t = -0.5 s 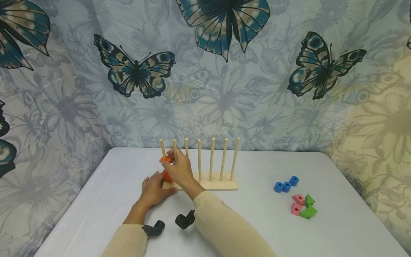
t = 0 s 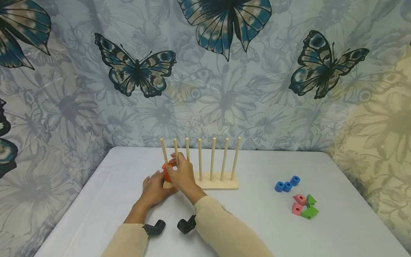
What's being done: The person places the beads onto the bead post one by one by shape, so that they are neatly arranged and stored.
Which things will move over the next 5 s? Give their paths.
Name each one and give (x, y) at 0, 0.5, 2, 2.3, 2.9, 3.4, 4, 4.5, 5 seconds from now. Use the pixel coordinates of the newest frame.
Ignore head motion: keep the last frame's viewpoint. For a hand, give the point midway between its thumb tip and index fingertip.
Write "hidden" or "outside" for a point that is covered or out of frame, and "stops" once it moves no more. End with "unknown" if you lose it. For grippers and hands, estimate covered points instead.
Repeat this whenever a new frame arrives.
right hand: (174, 161) (179, 162) (245, 171) (259, 171) (296, 170) (300, 175) (295, 182) (292, 187) (298, 180)

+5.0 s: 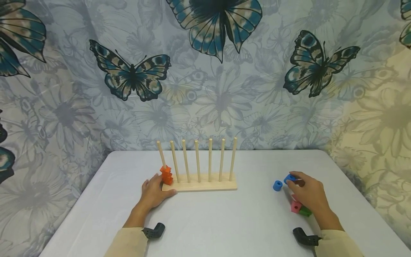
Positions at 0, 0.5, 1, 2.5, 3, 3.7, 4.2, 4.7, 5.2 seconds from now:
blue cylindrical bead: (289, 179) (283, 164) (261, 151) (191, 132) (185, 135) (183, 140) (185, 149) (186, 159) (188, 169)
right hand: (295, 178) (289, 162) (265, 151) (193, 131) (188, 135) (187, 139) (189, 147) (190, 159) (191, 168)

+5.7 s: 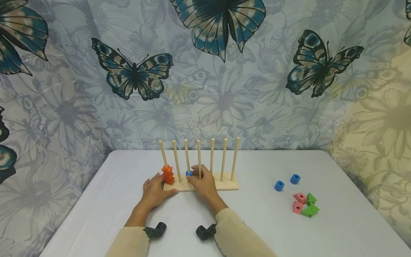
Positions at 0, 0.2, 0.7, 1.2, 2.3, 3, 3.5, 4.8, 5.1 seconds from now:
blue cylindrical bead: (279, 186) (279, 186) (279, 186) (279, 186) (279, 186) (262, 185) (262, 184) (247, 137) (230, 130)
right hand: (195, 173) (197, 173) (203, 173) (216, 172) (286, 165) (267, 175) (265, 182) (251, 135) (235, 130)

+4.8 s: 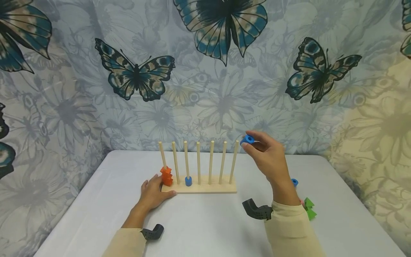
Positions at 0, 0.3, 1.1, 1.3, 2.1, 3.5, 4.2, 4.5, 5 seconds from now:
blue cylindrical bead: (248, 140) (232, 133) (190, 135) (188, 136) (186, 147) (187, 162) (188, 171) (188, 175) (188, 175)
right hand: (251, 139) (235, 133) (192, 135) (189, 136) (188, 144) (191, 162) (193, 172) (195, 174) (202, 170)

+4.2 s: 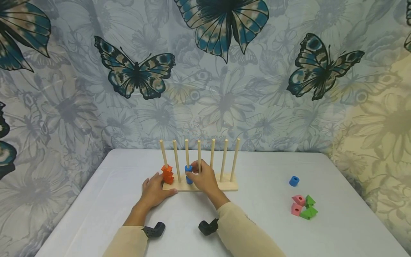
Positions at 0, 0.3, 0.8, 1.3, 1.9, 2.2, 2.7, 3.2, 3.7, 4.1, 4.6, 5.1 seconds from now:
blue cylindrical bead: (294, 181) (294, 181) (294, 181) (294, 181) (294, 181) (294, 181) (294, 181) (294, 181) (295, 180) (282, 180) (282, 180) (278, 180)
right hand: (194, 170) (196, 172) (203, 168) (221, 167) (265, 157) (295, 153) (311, 160) (308, 173) (301, 182) (299, 182) (288, 181) (282, 180)

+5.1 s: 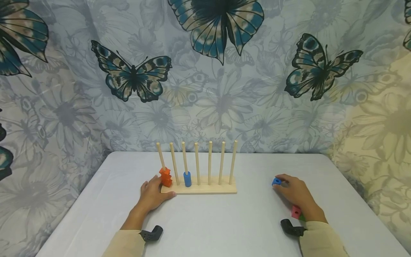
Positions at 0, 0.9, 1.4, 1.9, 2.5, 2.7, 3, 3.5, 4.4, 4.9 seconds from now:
blue cylindrical bead: (277, 182) (266, 152) (233, 141) (207, 135) (189, 135) (185, 137) (184, 142) (185, 151) (187, 170) (187, 170)
right hand: (281, 182) (269, 153) (236, 142) (210, 137) (191, 136) (187, 138) (185, 142) (188, 146) (194, 161) (215, 162)

